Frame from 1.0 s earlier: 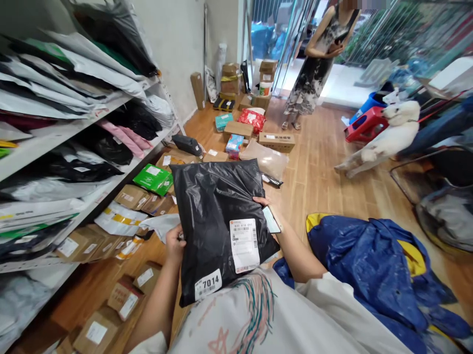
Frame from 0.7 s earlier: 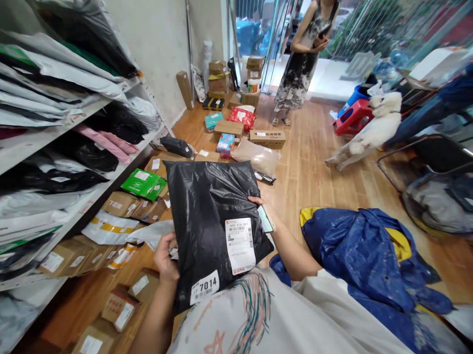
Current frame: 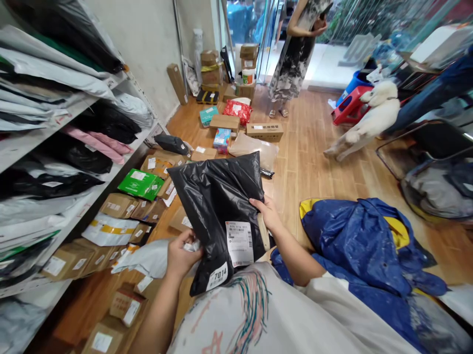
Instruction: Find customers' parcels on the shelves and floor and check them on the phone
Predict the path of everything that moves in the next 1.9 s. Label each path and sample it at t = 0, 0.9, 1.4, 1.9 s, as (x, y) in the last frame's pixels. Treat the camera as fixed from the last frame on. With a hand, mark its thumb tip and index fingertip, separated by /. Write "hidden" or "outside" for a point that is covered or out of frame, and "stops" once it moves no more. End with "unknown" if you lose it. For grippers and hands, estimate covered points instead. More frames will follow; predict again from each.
black plastic mailer labeled 7014: (220, 218) (231, 219) (228, 231) (224, 255)
large grey-white plastic mailer: (146, 259) (152, 230) (155, 246) (168, 241)
smartphone in beige case: (263, 231) (283, 212) (296, 205) (292, 216)
left hand: (200, 246)/(195, 245) (193, 239)/(177, 218) (200, 255)/(211, 250) (206, 261)/(208, 256)
right hand: (251, 201)/(250, 199) (264, 190)/(263, 187) (270, 188)/(269, 189) (295, 202)/(286, 211)

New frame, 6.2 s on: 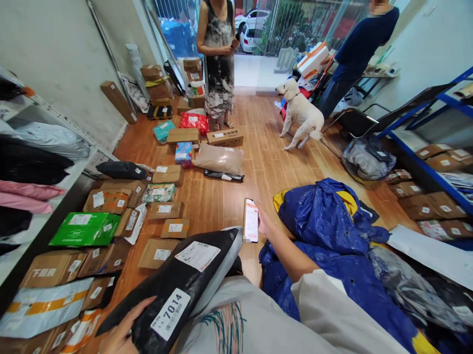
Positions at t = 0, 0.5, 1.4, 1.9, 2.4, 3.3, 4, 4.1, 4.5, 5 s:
black plastic mailer labeled 7014: (180, 285) (191, 282) (221, 268) (236, 261) (266, 204) (225, 206) (225, 136) (225, 134) (253, 114) (302, 69)
large grey-white plastic mailer: hidden (113, 287) hidden hidden (250, 242) (255, 235) (219, 150) (219, 148) (247, 119) hidden
small white labeled parcel: hidden hidden hidden hidden (211, 233) (227, 220) (196, 125) (197, 123) (231, 100) (277, 57)
smartphone in beige case: (251, 220) (266, 229) (283, 223) (288, 225) (309, 214) (275, 224) (228, 135) (228, 133) (254, 113) (301, 57)
left hand: (147, 314)/(150, 302) (161, 295)/(163, 291) unknown
right hand: (252, 202)/(249, 210) (266, 214)/(253, 218) (278, 209)/(269, 219) (269, 228)/(262, 232) (282, 200)/(278, 197) (244, 221)/(233, 220) (206, 120)/(205, 126) (207, 118)/(206, 124) (239, 100)/(237, 103) (287, 50)/(287, 52)

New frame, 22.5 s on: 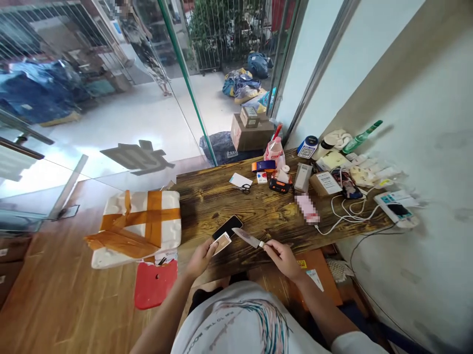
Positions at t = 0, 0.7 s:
right hand: (266, 248)/(265, 250) (258, 245)/(256, 248)

